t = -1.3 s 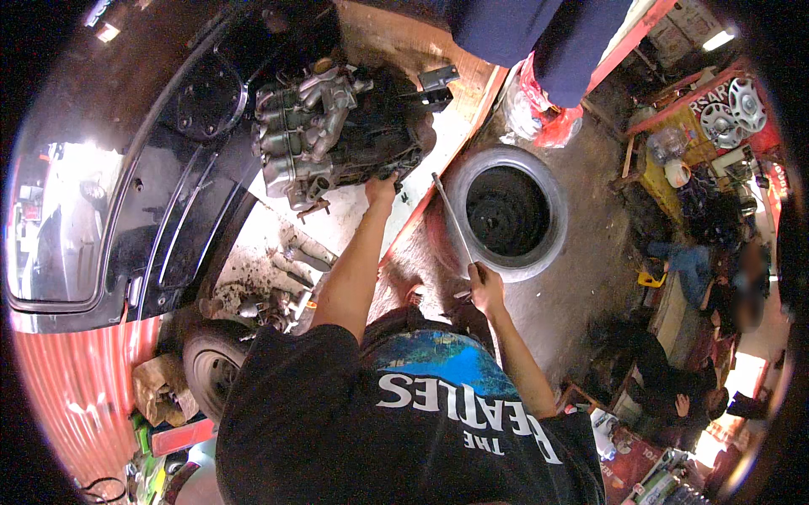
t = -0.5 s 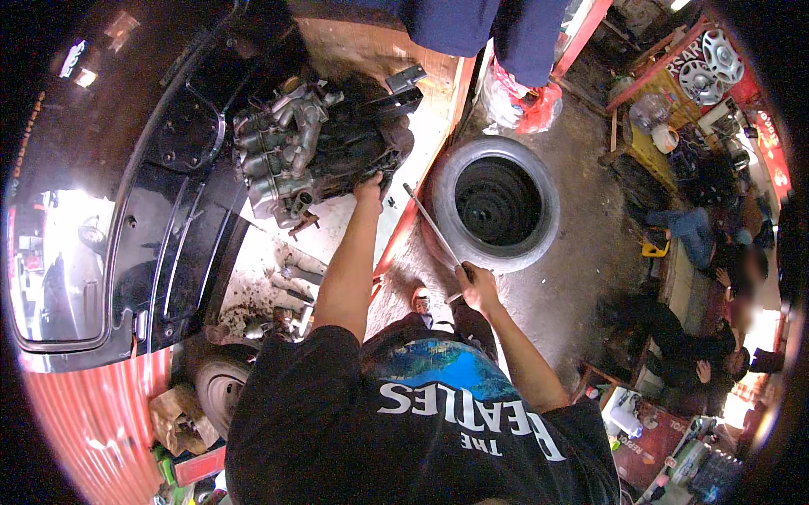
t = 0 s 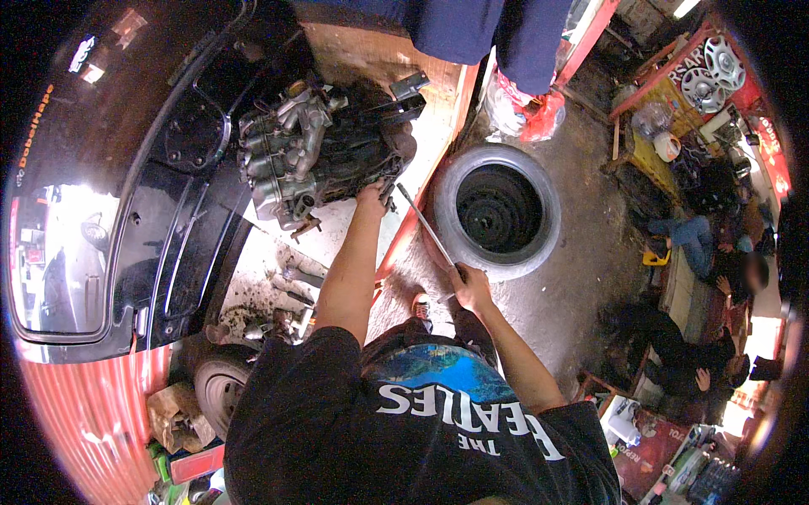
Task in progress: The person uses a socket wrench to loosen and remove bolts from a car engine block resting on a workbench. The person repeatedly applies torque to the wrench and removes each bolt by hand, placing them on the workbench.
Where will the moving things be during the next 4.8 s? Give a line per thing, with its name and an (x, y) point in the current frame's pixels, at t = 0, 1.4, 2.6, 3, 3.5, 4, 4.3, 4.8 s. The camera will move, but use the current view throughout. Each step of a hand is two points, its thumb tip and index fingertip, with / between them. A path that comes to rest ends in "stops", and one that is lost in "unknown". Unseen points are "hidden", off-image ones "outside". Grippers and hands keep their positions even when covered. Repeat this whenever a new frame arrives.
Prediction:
metal T-handle socket wrench: (434, 236) (411, 236) (414, 244) stops
right hand: (451, 270)/(455, 271) (425, 262)/(419, 273) (438, 283)/(426, 290) (423, 294)/(438, 273) (444, 271)/(430, 283) (415, 275)/(427, 275) (440, 264)/(423, 271) (428, 286)/(442, 267)

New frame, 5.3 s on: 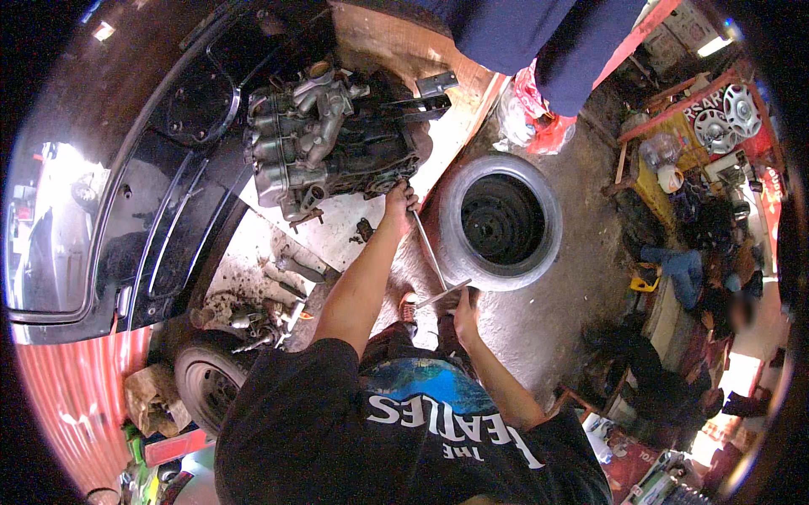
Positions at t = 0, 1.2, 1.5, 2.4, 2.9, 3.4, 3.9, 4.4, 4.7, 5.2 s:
right hand: (458, 287)/(459, 287) (443, 296)/(454, 281) (456, 285)/(444, 297) (448, 298)/(446, 301) (451, 286)/(444, 293) (451, 295)/(452, 292) (445, 301)/(448, 301) (444, 290)/(440, 295) (446, 299)/(448, 295) (451, 290)/(439, 297)

